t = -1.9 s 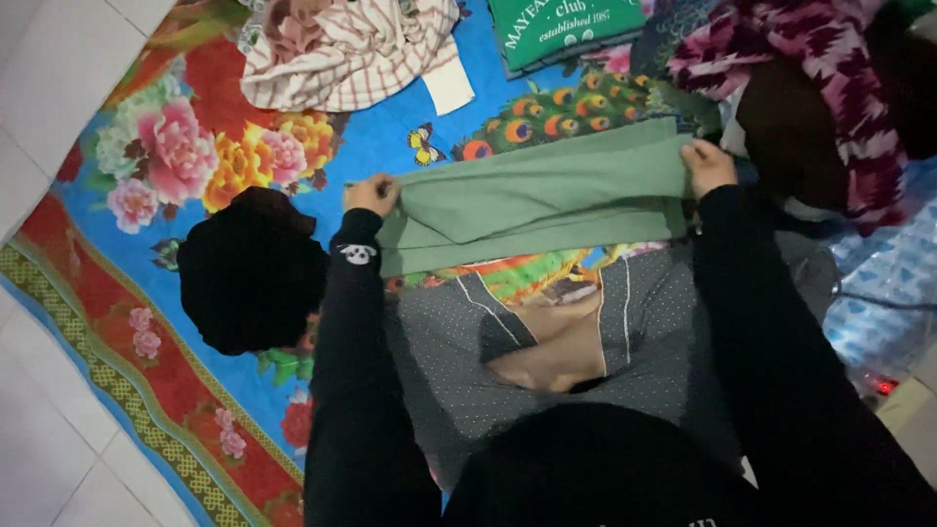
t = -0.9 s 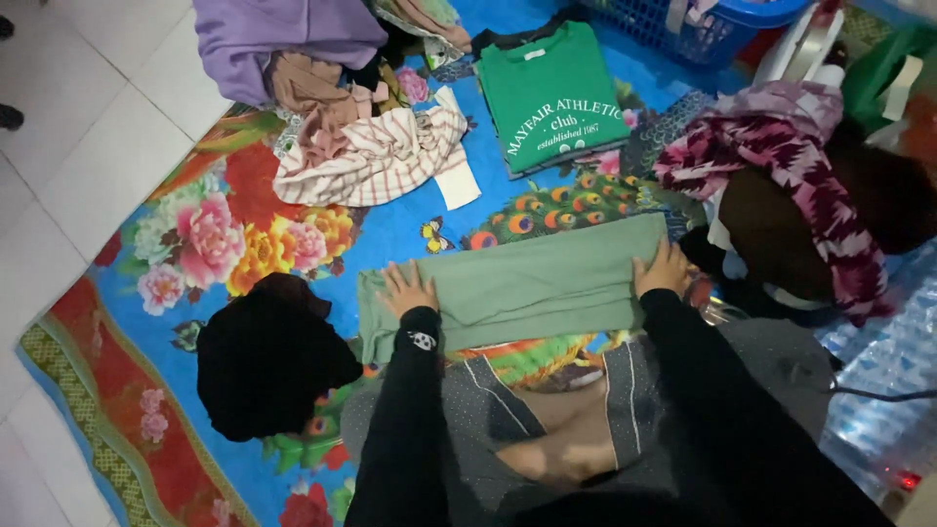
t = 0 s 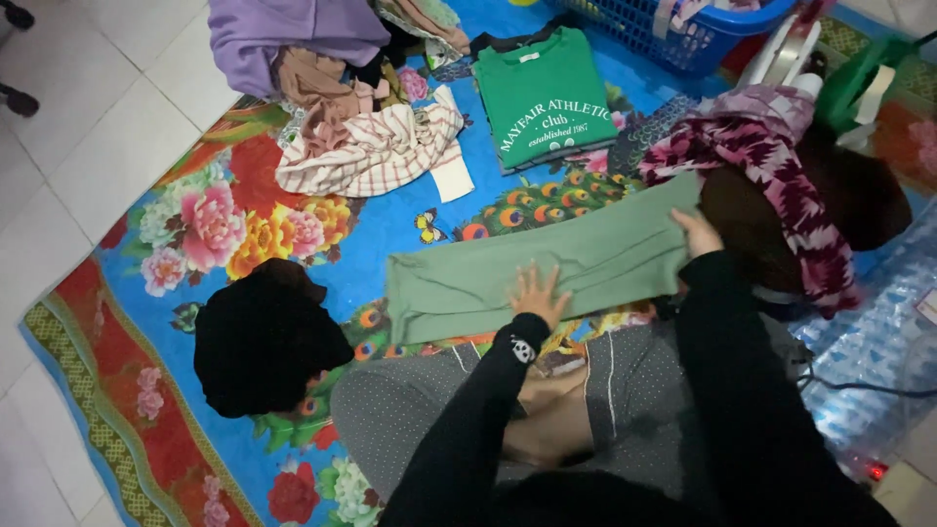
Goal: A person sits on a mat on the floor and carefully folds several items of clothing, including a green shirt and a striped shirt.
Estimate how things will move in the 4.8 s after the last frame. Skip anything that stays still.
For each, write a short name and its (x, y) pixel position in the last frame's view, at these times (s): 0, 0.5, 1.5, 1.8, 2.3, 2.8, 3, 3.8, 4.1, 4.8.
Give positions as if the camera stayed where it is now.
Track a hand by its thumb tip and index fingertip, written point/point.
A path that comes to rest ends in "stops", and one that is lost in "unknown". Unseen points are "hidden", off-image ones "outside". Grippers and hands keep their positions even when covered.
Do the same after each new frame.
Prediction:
sage green shirt: (545, 269) (526, 275) (504, 275) (504, 279) (507, 274) (509, 275) (506, 284) (505, 229) (521, 264) (522, 266)
left hand: (570, 291)/(557, 263) (545, 229)/(548, 230) (456, 293)/(439, 268) (446, 292)/(431, 263) (513, 269)/(505, 246) (512, 268)/(503, 246) (509, 278)/(499, 256) (441, 229)/(457, 230) (451, 265)/(430, 268) (438, 263)/(429, 278)
right hand: (669, 199)/(693, 204) (567, 225)/(591, 210) (546, 281)/(554, 257) (543, 278)/(554, 255) (539, 260)/(548, 238) (539, 254)/(575, 229) (542, 265)/(578, 250) (527, 282)/(514, 286) (560, 318)/(554, 306) (525, 325)/(524, 292)

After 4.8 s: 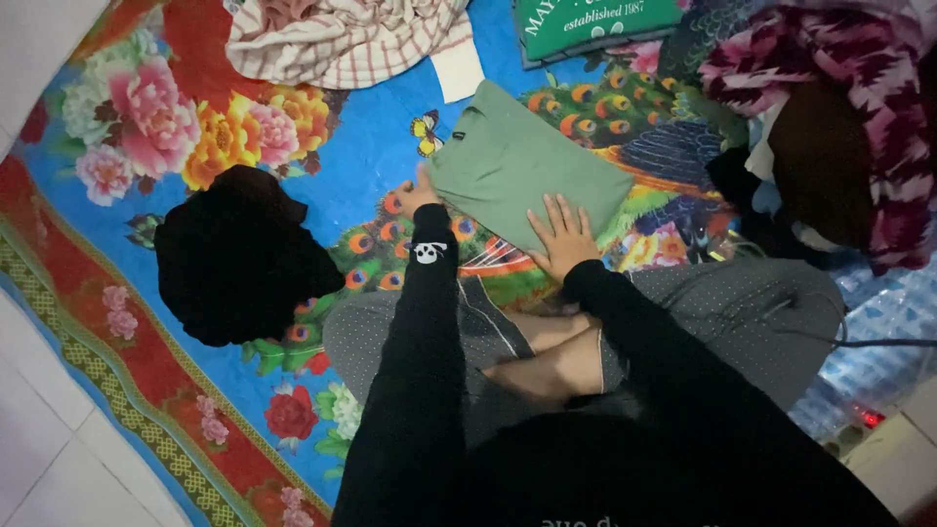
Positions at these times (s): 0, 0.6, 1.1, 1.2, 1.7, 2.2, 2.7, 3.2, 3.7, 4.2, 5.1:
left hand: (419, 164)/(408, 182) (509, 146)/(486, 148) (506, 131)/(500, 122) (492, 119)/(487, 109) (472, 96)/(463, 78) (516, 153)/(524, 124) (473, 142)/(457, 120) (458, 161)/(441, 152) (486, 196)/(463, 192) (503, 226)/(486, 223) (488, 172)/(458, 179)
right hand: (527, 251)/(528, 211) (528, 246)/(526, 207) (547, 198)/(555, 170) (558, 193)/(577, 166) (561, 197)/(580, 163) (557, 204)/(576, 171) (571, 194)/(588, 166) (594, 193)/(612, 177) (587, 222)/(609, 211) (588, 224)/(603, 223) (574, 163)/(587, 146)

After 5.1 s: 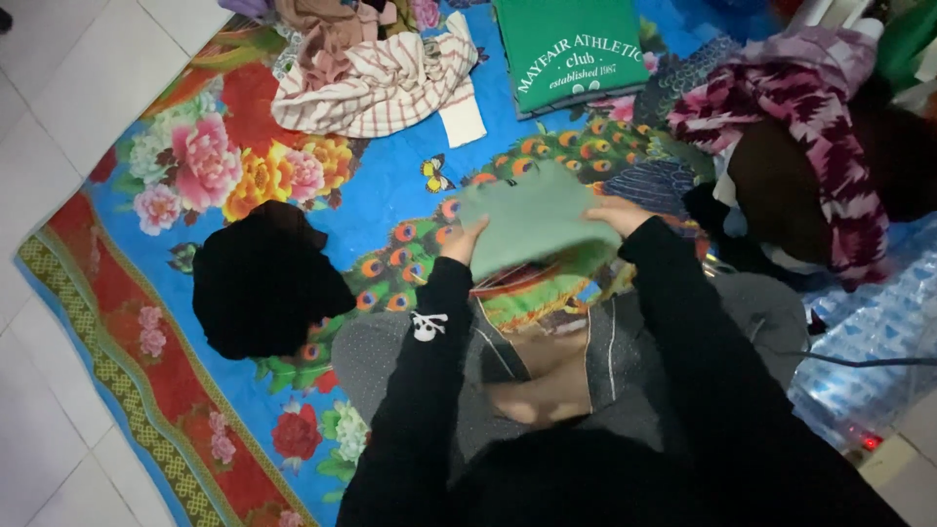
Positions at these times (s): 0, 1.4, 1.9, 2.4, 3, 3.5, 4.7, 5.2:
sage green shirt: (531, 220) outside outside outside stops
pink and white striped shirt: (375, 85) (375, 85) (375, 85) (390, 70) (416, 100) (436, 132) (591, 215) (624, 204)
small gray patterned cloth: hidden hidden hidden hidden hidden hidden (506, 206) (525, 239)
left hand: (496, 216)/(472, 225) (540, 51)/(515, 30) (551, 102)/(580, 58) (452, 118)/(446, 97) (524, 198)/(509, 194) (449, 184)/(410, 152) (561, 272)/(563, 273) (496, 234)/(498, 228)
right hand: (574, 214)/(586, 201) (632, 43)/(645, 38) (581, 64)/(588, 38) (524, 112)/(522, 91) (480, 174)/(487, 151) (546, 255)/(557, 247) (616, 203)/(626, 179) (564, 236)/(567, 216)

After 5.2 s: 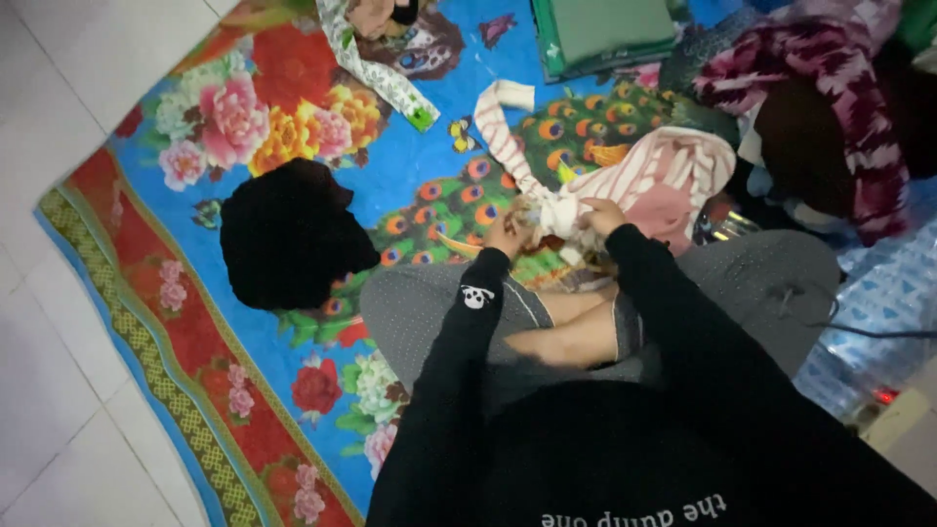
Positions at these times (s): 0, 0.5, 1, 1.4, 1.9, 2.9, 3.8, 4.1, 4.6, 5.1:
pink and white striped shirt: (637, 187) (633, 192) (647, 194) (638, 192) (635, 200) (635, 200) (635, 200) (635, 200) (635, 200) (602, 181)
small gray patterned cloth: (539, 222) (556, 169) (569, 151) (555, 153) (546, 134) (534, 131) (638, 142) (664, 121) outside outside
left hand: (510, 217)/(511, 212) (540, 156)/(536, 148) (519, 119)/(516, 130) (487, 119)/(484, 108) (543, 113)/(543, 97) (536, 120)/(520, 115) (641, 144)/(637, 119) (670, 115)/(658, 80) (684, 75)/(684, 60) (633, 177)/(623, 169)
right hand: (575, 221)/(578, 202) (620, 179)/(632, 175) (678, 172)/(692, 167) (684, 188)/(690, 190) (555, 201)/(546, 170) (545, 140)/(521, 115) (695, 123)/(672, 121) (707, 98)/(698, 98) outside (633, 175)/(652, 149)

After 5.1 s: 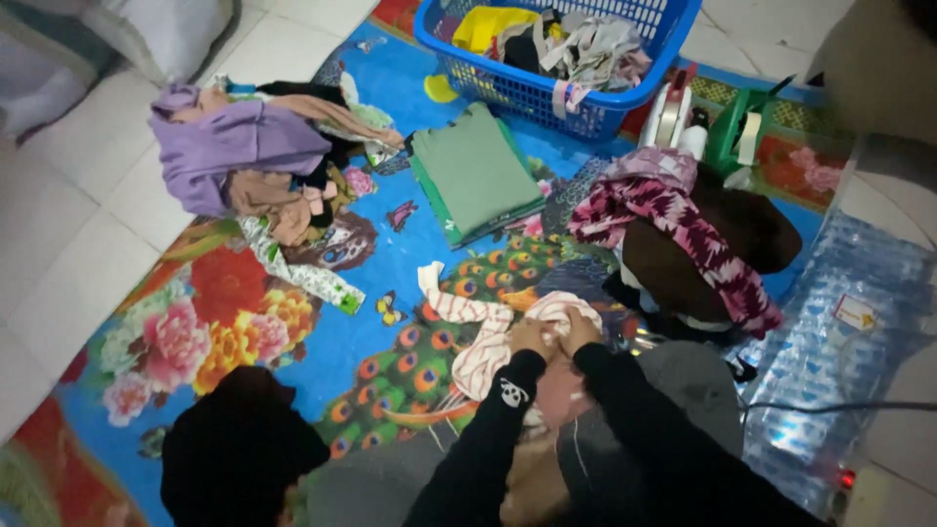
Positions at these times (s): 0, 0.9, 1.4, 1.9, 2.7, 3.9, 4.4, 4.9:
pink and white striped shirt: (527, 351) (531, 470) outside outside outside outside outside outside
left hand: (556, 338)/(547, 331) (474, 353)/(480, 337) (429, 392)/(423, 398) (311, 379)/(318, 378) (421, 330)/(421, 303) (421, 371)/(398, 340) (425, 380)/(419, 364) (386, 389)/(385, 377)
right hand: (557, 334)/(567, 308) (537, 356)/(541, 328) (603, 308)/(585, 300) (629, 286)/(609, 270) (606, 322)/(583, 301) (557, 323)/(539, 309) (571, 344)/(554, 323) (609, 287)/(594, 279)

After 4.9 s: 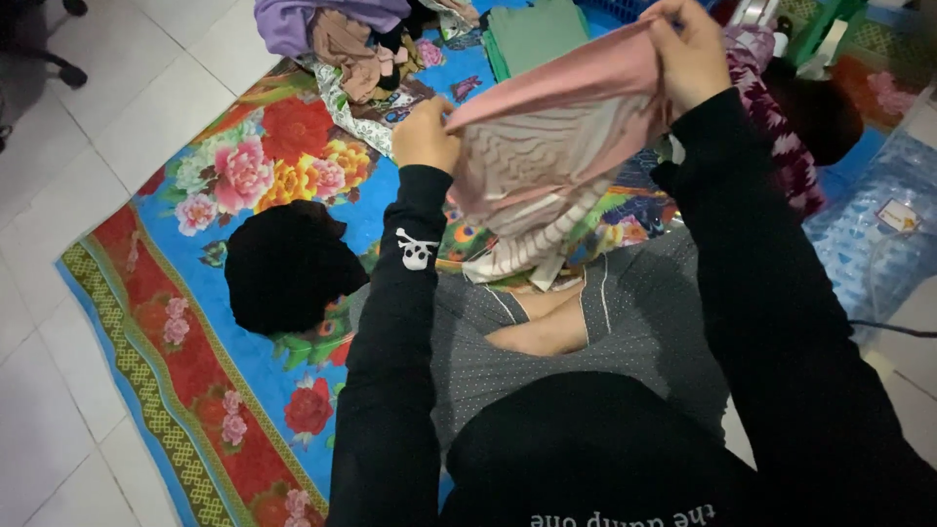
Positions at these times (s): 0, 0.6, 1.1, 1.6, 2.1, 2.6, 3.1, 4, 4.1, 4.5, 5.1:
pink and white striped shirt: (549, 158) (527, 157) (513, 153) (528, 158) (542, 174) (548, 176) (541, 191) (543, 185) (544, 185) (557, 183) (550, 141)
left hand: (447, 128)/(448, 114) (433, 104)/(413, 93) (396, 95)/(395, 75) (402, 125)/(412, 94) (426, 125)/(424, 137) (428, 150)/(428, 133) (424, 129)/(425, 124) (442, 162)/(429, 148) (459, 175)/(438, 157) (443, 153)/(443, 159) (391, 119)/(390, 97)
right hand: (657, 27)/(646, 18) (670, 71)/(651, 53) (660, 73)/(670, 54) (667, 53)/(659, 50) (678, 50)/(675, 51) (679, 62)/(671, 64) (656, 93)/(650, 93) (676, 79)/(671, 78) (679, 76)/(672, 76) (686, 75)/(679, 78) (756, 9)/(758, 2)

